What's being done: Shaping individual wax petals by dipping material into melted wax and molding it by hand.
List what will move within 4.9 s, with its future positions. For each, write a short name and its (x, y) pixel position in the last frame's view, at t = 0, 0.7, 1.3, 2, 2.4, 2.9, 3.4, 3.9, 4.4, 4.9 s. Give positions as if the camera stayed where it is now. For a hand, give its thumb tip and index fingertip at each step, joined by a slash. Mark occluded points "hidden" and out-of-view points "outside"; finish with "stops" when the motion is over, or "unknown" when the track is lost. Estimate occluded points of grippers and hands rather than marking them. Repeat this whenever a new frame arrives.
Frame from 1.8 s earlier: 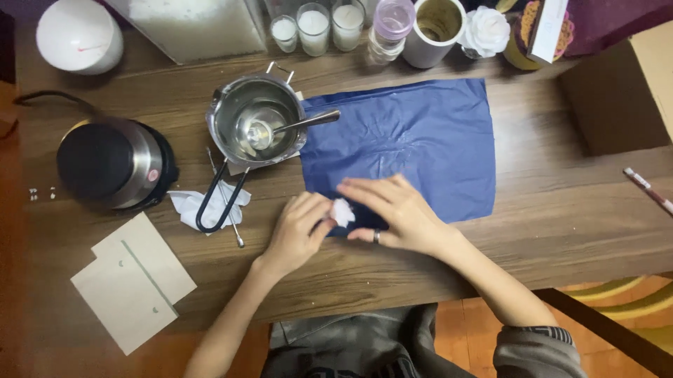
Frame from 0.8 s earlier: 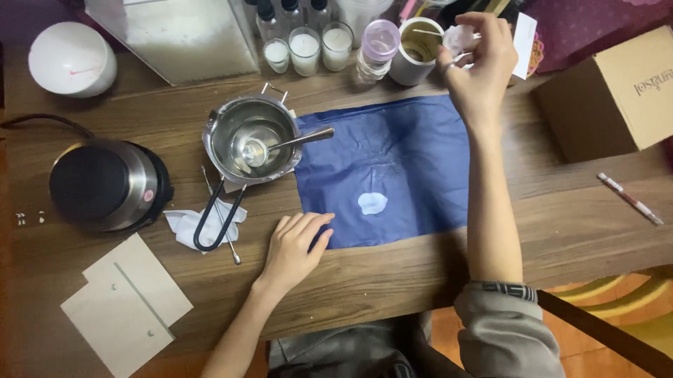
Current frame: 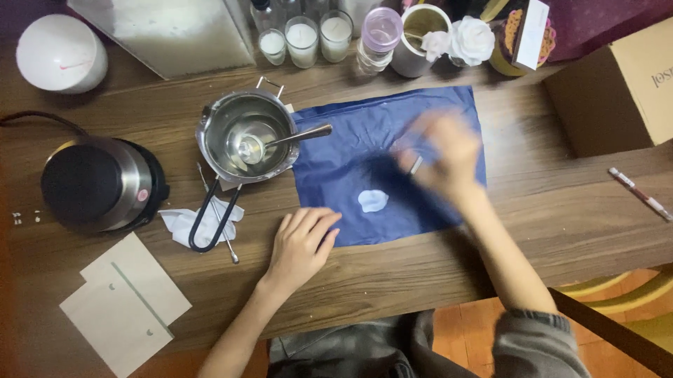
thin white wax petal: (372, 200) (372, 200) (372, 200) (372, 200) (357, 182) (363, 190) (359, 194) stops
blue plastic sheet: (387, 166) (387, 166) (395, 168) (390, 162) (389, 159) (388, 161) (390, 168) (393, 168) (388, 185) (374, 190)
left hand: (337, 229)/(340, 219) (368, 250)/(364, 202) (358, 250)/(354, 252) (351, 216)/(347, 209) (350, 202)/(345, 188) (359, 214)/(342, 194) (352, 218)/(342, 205) (350, 212)/(347, 195) (347, 210)/(342, 191) (348, 220)/(340, 208)
right hand: (395, 146)/(414, 140) (369, 241)/(368, 194) (380, 230)/(382, 221) (378, 196)/(382, 183) (359, 207)/(359, 188) (359, 206)/(361, 188) (386, 188)/(379, 177) (398, 194)/(390, 185) (271, 150)/(279, 145) (252, 119)/(232, 110)

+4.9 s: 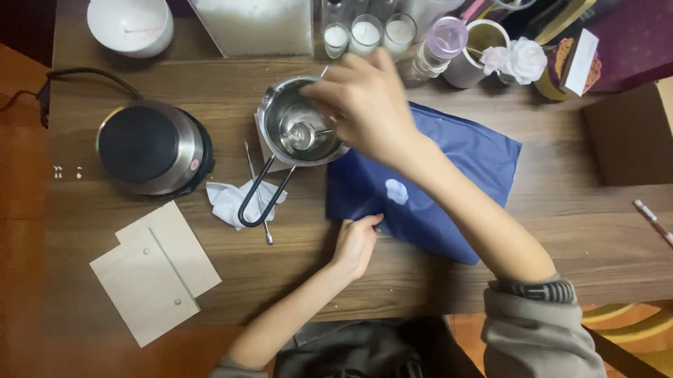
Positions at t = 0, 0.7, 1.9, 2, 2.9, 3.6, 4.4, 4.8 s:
blue plastic sheet: (419, 189) (434, 171) (429, 174) (428, 174) (438, 173) stops
left hand: (383, 216)/(376, 203) (397, 212)/(391, 203) (379, 212)/(380, 218) (379, 214)/(380, 221) (396, 211)/(390, 199) (392, 217)/(381, 199) stops
right hand: (323, 103)/(307, 92) (403, 208)/(412, 184) (405, 206)/(406, 202) (406, 206)/(409, 201) (414, 198)/(419, 201) (413, 196)/(420, 197) (417, 194)/(423, 197) (421, 191)/(430, 195)

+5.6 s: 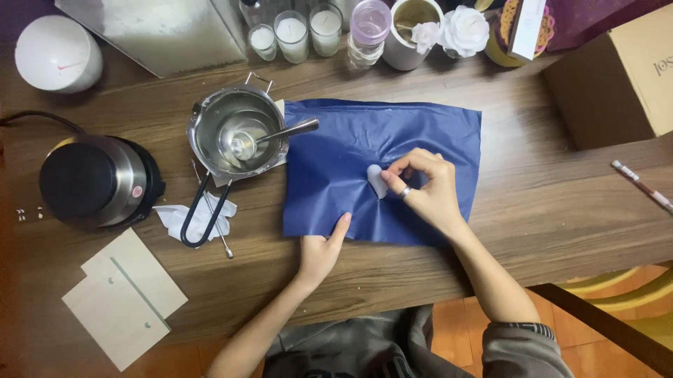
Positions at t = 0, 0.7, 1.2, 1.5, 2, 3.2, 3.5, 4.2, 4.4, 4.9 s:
small pale pink wax flower with wick: (425, 37) (425, 37) (425, 37) (425, 37) (420, 36) (368, 164) (370, 158) (364, 163) (364, 160) (375, 158)
thin white wax petal: (376, 181) (402, 172) (338, 178) (349, 149) (341, 146) (338, 146) (338, 148) (342, 160) (343, 161) (352, 163)
blue plastic sheet: (382, 171) (373, 183) stops
left hand: (346, 216)/(339, 200) (344, 282)/(343, 291) (338, 179)/(353, 157) (358, 161)/(353, 116) (353, 158)/(358, 138) (332, 146)/(341, 122) (338, 152)/(346, 121) (347, 168)/(343, 158) (349, 172)/(346, 160) (362, 176)/(359, 146)
right hand: (381, 173)/(389, 177) (402, 169)/(412, 180) (353, 210)/(347, 198) (435, 46)/(452, 5) (401, 55)/(421, 18) (355, 200)/(348, 152) (362, 192)/(356, 143) (348, 201)/(346, 146) (349, 198)/(349, 132) (358, 187)/(363, 130)

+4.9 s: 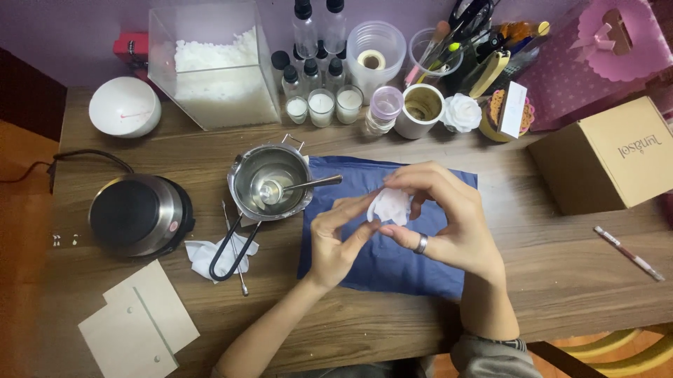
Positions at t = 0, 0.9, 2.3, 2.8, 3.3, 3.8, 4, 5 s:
small pale pink wax flower with wick: (392, 206) (368, 212) (369, 221) (372, 222) (362, 222) (356, 231) (363, 235) (391, 279)
thin white wax petal: (373, 208) (355, 220) (358, 226) (362, 227) hidden hidden hidden hidden
left hand: (378, 220)/(378, 195) (362, 221)/(362, 206) (361, 225)/(358, 208) (363, 229)/(364, 206) (356, 220)/(367, 209) (360, 226)/(372, 228) (366, 234)/(374, 226) (381, 276)/(395, 268)
right hand: (379, 227)/(386, 183) (382, 215)/(376, 217) (385, 230)/(372, 231) (384, 231)/(378, 231) (371, 239)/(367, 241) (378, 255)/(363, 249) (378, 264)/(380, 251) (389, 254)/(384, 259)

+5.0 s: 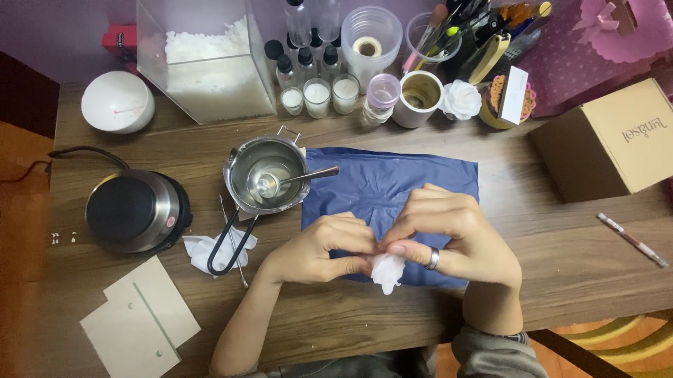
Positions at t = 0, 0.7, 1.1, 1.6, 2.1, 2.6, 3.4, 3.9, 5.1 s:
small pale pink wax flower with wick: (387, 271) (388, 283) (384, 273) (377, 261) (372, 245) (376, 248) (354, 231) (356, 236) (368, 236)
left hand: (378, 269)/(393, 260) (384, 277)/(370, 276) (378, 269)/(379, 270) (368, 257)/(378, 250) (365, 244)/(377, 231) (374, 250)/(375, 225) (352, 230)/(353, 207) (349, 243)/(345, 215) (361, 232)/(345, 228)
right hand: (384, 246)/(380, 251) (369, 276)/(377, 273) (379, 254)/(384, 252) (377, 246)/(382, 242) (385, 231)/(380, 227) (375, 232)/(376, 226) (375, 248)/(371, 249) (386, 246)/(372, 255) (392, 257)/(375, 260)

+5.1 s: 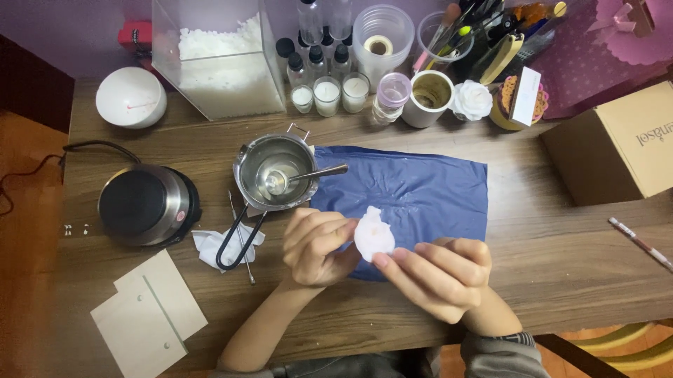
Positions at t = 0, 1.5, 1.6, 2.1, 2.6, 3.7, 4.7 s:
small pale pink wax flower with wick: (373, 235) (359, 236) (358, 237) (366, 256) (370, 261) (369, 273) (367, 271)
left hand: (366, 231)/(350, 227) (364, 241)/(355, 216) (361, 240)/(355, 218) (370, 261)/(365, 238) (364, 267)/(363, 244) (354, 271)/(362, 256) (361, 269)/(363, 255)
right hand: (397, 257)/(380, 259) (377, 252)/(386, 235) (372, 246)/(377, 243) (402, 272)/(387, 272) (408, 252)/(394, 254) (415, 258)/(400, 256) (411, 260)/(396, 248)

